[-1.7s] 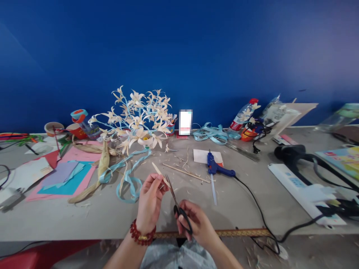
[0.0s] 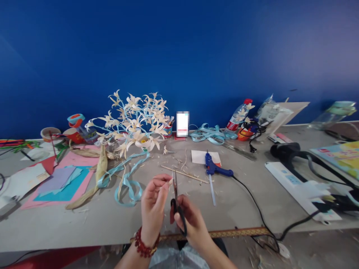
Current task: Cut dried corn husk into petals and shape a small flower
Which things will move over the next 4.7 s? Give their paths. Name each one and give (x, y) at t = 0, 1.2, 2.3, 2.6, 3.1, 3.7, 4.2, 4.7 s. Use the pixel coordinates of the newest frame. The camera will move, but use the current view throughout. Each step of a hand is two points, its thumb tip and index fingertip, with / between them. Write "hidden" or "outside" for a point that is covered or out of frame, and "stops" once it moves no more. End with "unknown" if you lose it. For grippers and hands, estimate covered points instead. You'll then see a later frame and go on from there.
black-handled scissors: (177, 200) (174, 201) (195, 191) (183, 199) (180, 210) (180, 211) (180, 211) (183, 199)
pale corn husk petal piece: (170, 182) (169, 183) (170, 186) (167, 179) (168, 176) (167, 176) (165, 176) (167, 193)
left hand: (167, 184)/(170, 188) (165, 183)/(167, 187) (172, 196)/(174, 199) (168, 190)/(171, 194) (169, 191)/(170, 196) (168, 192)/(169, 197) (167, 192)/(167, 197) (167, 192)/(168, 200)
right hand: (176, 214)/(175, 212) (171, 209)/(176, 212) (179, 197)/(185, 191) (176, 208)/(184, 206) (179, 221)/(184, 220) (176, 219)/(185, 221) (176, 219)/(185, 221) (175, 208)/(184, 204)

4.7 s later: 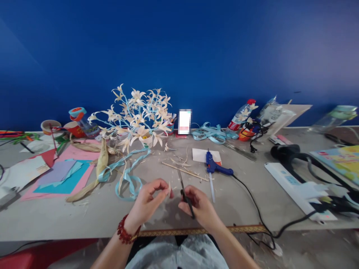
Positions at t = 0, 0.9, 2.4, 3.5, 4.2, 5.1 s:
black-handled scissors: (185, 195) (189, 187) (180, 207) (180, 207) (183, 191) (178, 188)
pale corn husk petal piece: (169, 189) (171, 189) (164, 183) (168, 187) (168, 190) (171, 174)
left hand: (169, 188)/(170, 196) (172, 191)/(172, 195) (166, 184)/(166, 189) (169, 190)/(169, 196) (168, 189)/(168, 194) (171, 172)/(171, 172)
right hand: (177, 204)/(185, 201) (173, 198)/(181, 189) (175, 218)/(185, 216) (177, 218)/(186, 216) (182, 196)/(187, 194) (181, 190)/(185, 185)

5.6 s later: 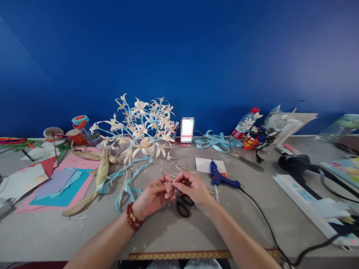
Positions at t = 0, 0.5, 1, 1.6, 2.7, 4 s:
pale corn husk petal piece: (172, 184) (172, 186) (162, 180) (164, 181) (172, 186) (167, 188)
left hand: (171, 185)/(172, 181) (170, 185)/(171, 191) (161, 177)/(164, 180) (164, 180)/(166, 183) (168, 185)/(171, 185) (166, 186)/(167, 191)
right hand: (175, 183)/(176, 185) (175, 186)/(175, 187) (182, 183)/(183, 186) (184, 184)/(184, 188) (181, 185)/(182, 188) (186, 179)/(184, 180)

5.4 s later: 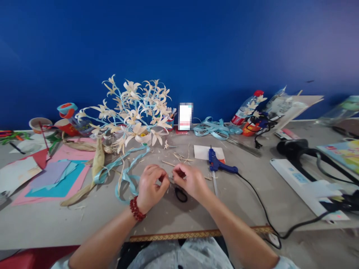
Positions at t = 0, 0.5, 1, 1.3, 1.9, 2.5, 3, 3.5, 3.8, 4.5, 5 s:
pale corn husk petal piece: (169, 179) (167, 179) (171, 176) (170, 177) (170, 176) (170, 174) (161, 160) (150, 151) hidden hidden hidden
left hand: (165, 175)/(167, 181) (164, 175)/(165, 180) (168, 177)/(169, 171) (167, 175)/(170, 179) (165, 173)/(167, 178) (168, 173)/(169, 173) (159, 160)/(162, 161) (147, 151)/(149, 152) (151, 155)/(152, 157) (159, 154)/(161, 155) (155, 155)/(158, 155)
right hand: (175, 173)/(174, 174) (178, 171)/(177, 174) (175, 173)/(174, 175) (174, 175)/(173, 181) (176, 173)/(176, 179) (175, 175)/(175, 178) (206, 159)/(200, 161) (206, 158)/(200, 161) (208, 156)/(201, 158) (206, 148)/(202, 147) (188, 160)/(185, 161)

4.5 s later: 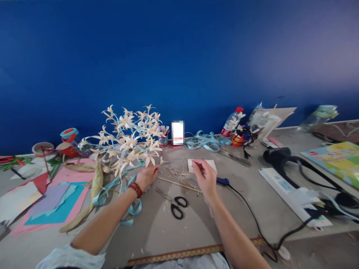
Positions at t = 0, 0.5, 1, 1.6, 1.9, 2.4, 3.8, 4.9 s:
black-handled scissors: (173, 203) (173, 203) (173, 203) (173, 203) (173, 203) (173, 203) (174, 204) (172, 213)
long curved corn husk strip: (178, 173) (177, 174) (181, 165) (193, 182) (180, 198) (169, 204) (154, 194) (145, 194)
left hand: (156, 170)/(158, 171) (152, 172)/(155, 171) (150, 174)/(153, 173) (149, 175)/(152, 175) (169, 210)/(173, 215) (168, 204)/(168, 210) (158, 193)/(159, 199) (152, 192)/(154, 187)
right hand: (195, 165)/(192, 163) (182, 175)/(180, 176) (184, 168)/(184, 171) (191, 188)/(192, 188) (177, 199)/(177, 200) (176, 211)/(168, 209) (181, 211)/(179, 205) (174, 221)/(176, 221)

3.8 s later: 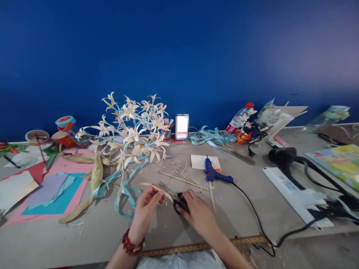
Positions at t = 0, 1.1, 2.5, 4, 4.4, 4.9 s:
black-handled scissors: (177, 200) (178, 210) (186, 195) (183, 214) stops
long curved corn husk strip: (158, 190) (148, 189) (161, 188) (168, 193) stops
left hand: (163, 190)/(163, 195) (156, 187)/(159, 183) (165, 192)/(165, 189) (170, 195)/(168, 202) stops
right hand: (184, 207)/(181, 201) (180, 219)/(181, 218) (180, 203)/(181, 202) (180, 222)/(188, 219) (177, 221)/(185, 219) (176, 221)/(185, 220)

